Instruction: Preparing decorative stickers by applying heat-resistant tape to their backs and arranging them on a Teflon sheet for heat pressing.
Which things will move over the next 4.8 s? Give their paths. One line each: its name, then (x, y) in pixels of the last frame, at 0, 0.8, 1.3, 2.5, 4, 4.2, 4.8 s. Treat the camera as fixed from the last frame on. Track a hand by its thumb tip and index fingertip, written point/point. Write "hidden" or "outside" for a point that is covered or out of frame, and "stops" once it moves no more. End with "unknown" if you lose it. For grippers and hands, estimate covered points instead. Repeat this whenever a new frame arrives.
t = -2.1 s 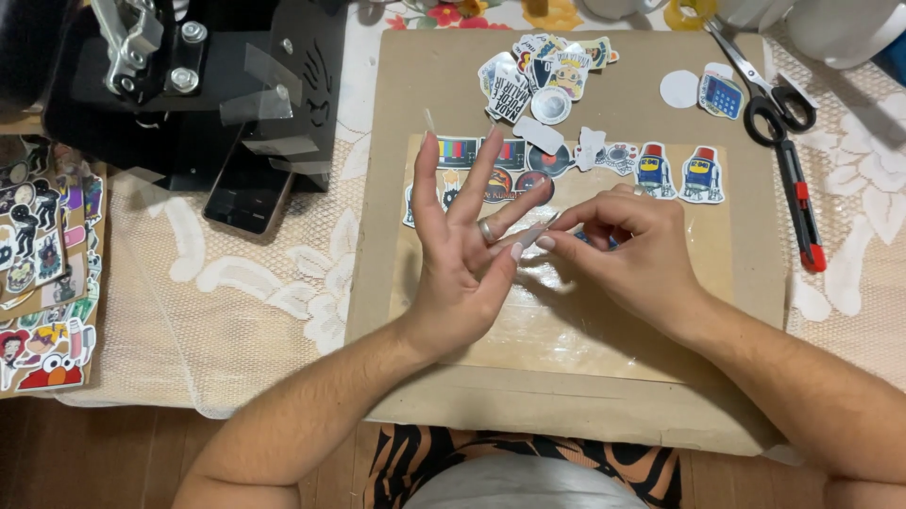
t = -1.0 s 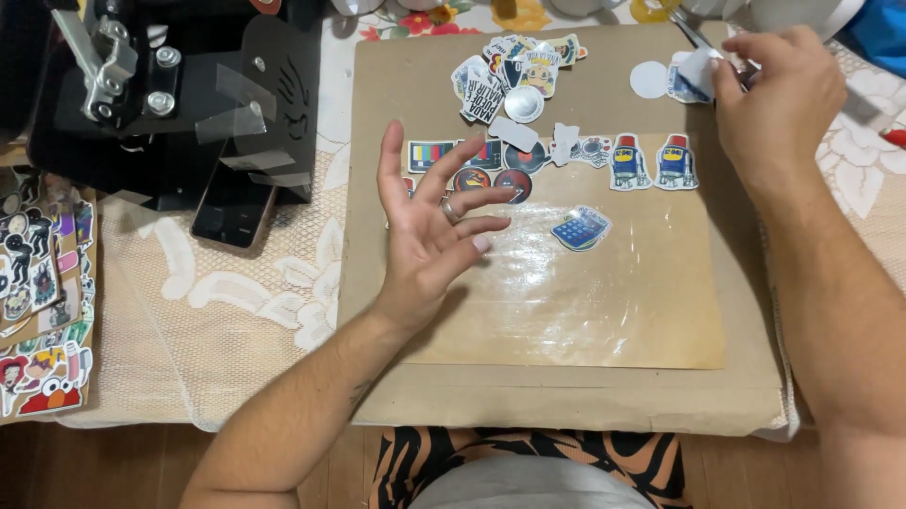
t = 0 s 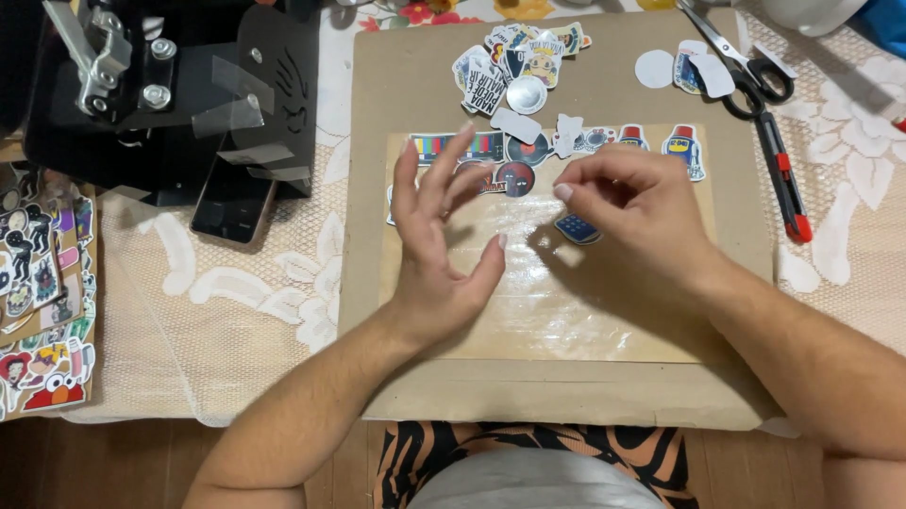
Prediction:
blue tablet sticker with white back: (578, 226) (578, 222) (538, 243) (539, 244) (724, 67) (726, 58) (731, 62)
left hand: (500, 238)/(406, 139) (517, 234)/(440, 138) (517, 236)/(464, 152) (519, 247)/(449, 155) (498, 235)/(434, 136) (507, 251)/(457, 140) (529, 261)/(486, 141)
right hand: (561, 190)/(562, 199) (602, 217)/(607, 155) (574, 226)/(571, 185) (548, 263)/(545, 262) (733, 77)/(734, 107) (741, 75)/(750, 58) (565, 217)/(558, 213)

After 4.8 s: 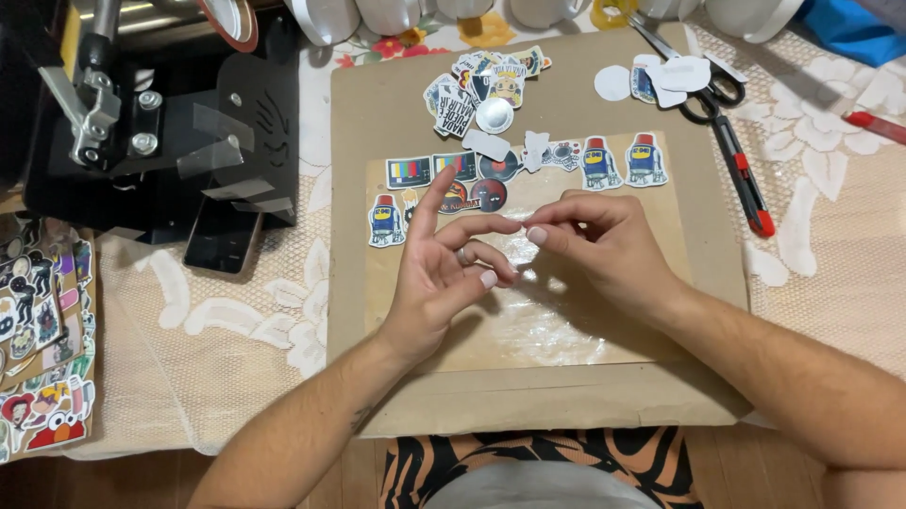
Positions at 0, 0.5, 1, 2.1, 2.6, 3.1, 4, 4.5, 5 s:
oblong white-backed sticker: (486, 144) (486, 144) (484, 145) (466, 207) (469, 215) (472, 210) (620, 99) stops
left hand: (496, 275)/(449, 166) (455, 241)/(365, 165) (443, 232)/(349, 162) (445, 213)/(409, 160) (455, 221)/(424, 163) (451, 222)/(412, 159) (456, 233)/(461, 185) (467, 242)/(476, 188) (447, 220)/(404, 162)
right hand: (532, 231)/(527, 228) (538, 209)/(537, 210) (491, 131)/(501, 116) (487, 227)/(494, 218) (479, 227)/(486, 225) (486, 213)/(507, 200) (531, 140)/(527, 131) (490, 195)/(490, 191) (493, 147)/(506, 62)

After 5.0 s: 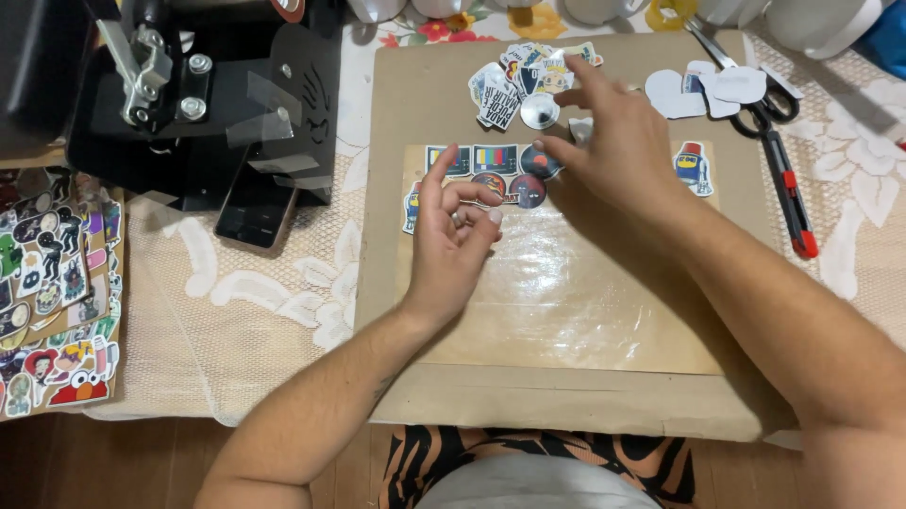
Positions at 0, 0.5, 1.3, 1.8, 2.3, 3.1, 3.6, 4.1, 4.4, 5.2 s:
round silver sticker with white back: (539, 110) (539, 110) (531, 104) (527, 207) (519, 207) (529, 223) (538, 206) (514, 220) (567, 163) (721, 88)
left hand: (493, 213)/(454, 150) (491, 214)/(473, 160) (486, 203)/(474, 161) (502, 214)/(518, 192) (501, 219)/(510, 191) (518, 243)/(526, 210) (503, 230)/(512, 204) (509, 212)/(501, 194) (505, 217)/(506, 191) (512, 220)/(512, 208)
right hand: (541, 142)/(567, 56) (528, 132)/(551, 78) (542, 104)/(556, 56) (543, 225)/(538, 218) (536, 221)/(533, 216) (528, 227)/(537, 220) (539, 207)/(545, 214) (534, 218)/(522, 237) (580, 172)/(573, 179) (743, 80)/(747, 88)

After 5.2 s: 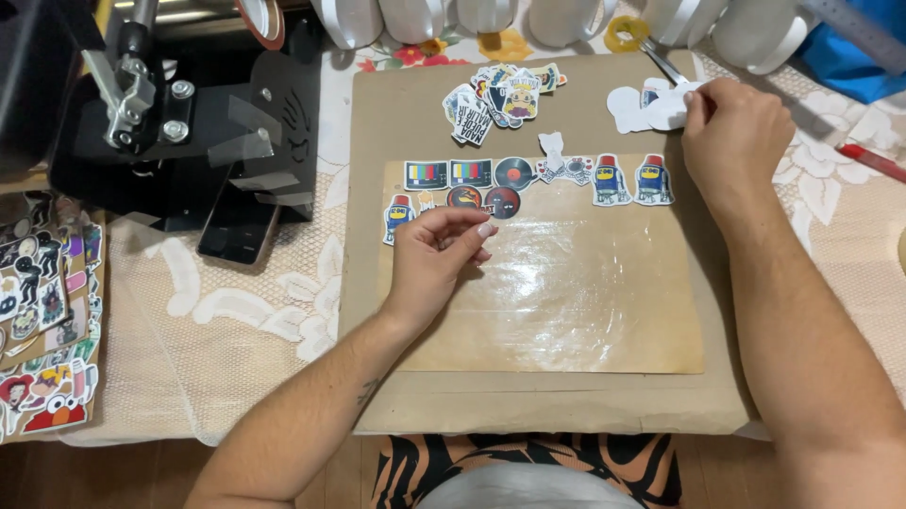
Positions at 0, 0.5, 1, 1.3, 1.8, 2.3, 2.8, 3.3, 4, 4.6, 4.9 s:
small yellow tape roll: (627, 34) (627, 34) (627, 34) (627, 34) (607, 43) (634, 2) (549, 291) (549, 277) (547, 273) (539, 276) (541, 290)
left hand: (487, 228)/(487, 217) (549, 339)/(570, 335) (539, 333)/(553, 327) (546, 320)/(550, 319) (528, 308)/(534, 306) (525, 307)/(534, 303) (500, 241)/(521, 236) (504, 254)/(518, 247) (538, 308)/(534, 271) (533, 297)/(532, 271) (543, 303)/(551, 284)
right hand: (696, 95)/(701, 102) (537, 223)/(520, 207) (691, 178)/(701, 151) (744, 138)/(731, 143) (625, 45)/(633, 51) outside/(639, 20) (551, 330)/(546, 301) (547, 311)/(544, 293) (550, 287)/(544, 298) (552, 306)/(577, 302) (544, 318)/(557, 313)

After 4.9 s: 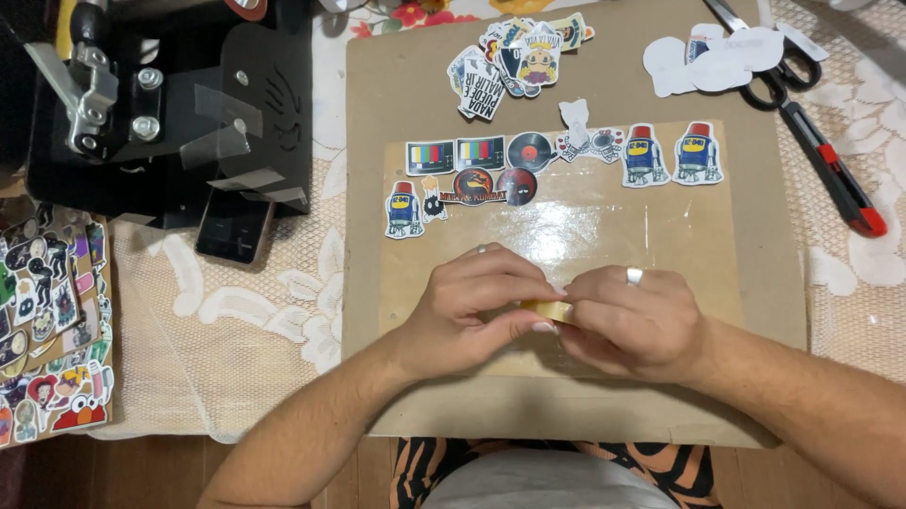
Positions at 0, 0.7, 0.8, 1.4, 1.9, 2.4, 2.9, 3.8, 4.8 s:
small yellow tape roll: (548, 308) (545, 287) (541, 287) (544, 280) (548, 275) (546, 278) (545, 290) (547, 273) (548, 277)
left hand: (552, 315)/(563, 295) (549, 295)/(557, 269) (548, 294)/(557, 269) (538, 282)/(554, 250) (532, 273)/(547, 253) (527, 279)/(544, 249) (545, 299)/(550, 277) (555, 317)/(537, 282) (534, 275)/(549, 254)
right hand: (556, 326)/(570, 321) (556, 298)/(565, 303) (556, 300)/(564, 303) (560, 294)/(567, 301) (565, 292)/(576, 299) (556, 293)/(564, 292) (552, 306)/(562, 306) (569, 295)/(569, 290) (559, 298)/(567, 292)

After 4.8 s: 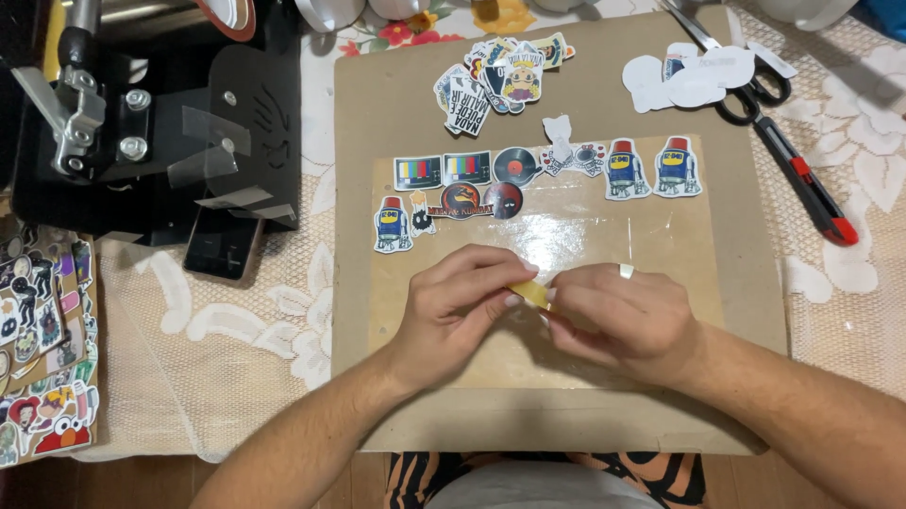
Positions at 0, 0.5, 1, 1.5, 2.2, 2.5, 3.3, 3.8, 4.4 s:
small yellow tape roll: (531, 294) (532, 296) (534, 299) (537, 303) (535, 302) (537, 303) (546, 278) (541, 285) (547, 276)
left hand: (519, 290)/(533, 270) (521, 291)/(533, 273) (524, 295)/(538, 276) (523, 294)/(539, 274) (522, 293)/(538, 273) (521, 291)/(537, 271) (506, 279)/(517, 264) (506, 272)/(512, 275) (505, 272)/(518, 253)
right hand: (545, 312)/(552, 306) (549, 320)/(557, 314) (550, 322)/(553, 325) (551, 319)/(559, 327) (542, 321)/(556, 323) (544, 322)/(561, 309) (528, 307)/(545, 288) (523, 310)/(537, 297) (529, 295)/(542, 284)

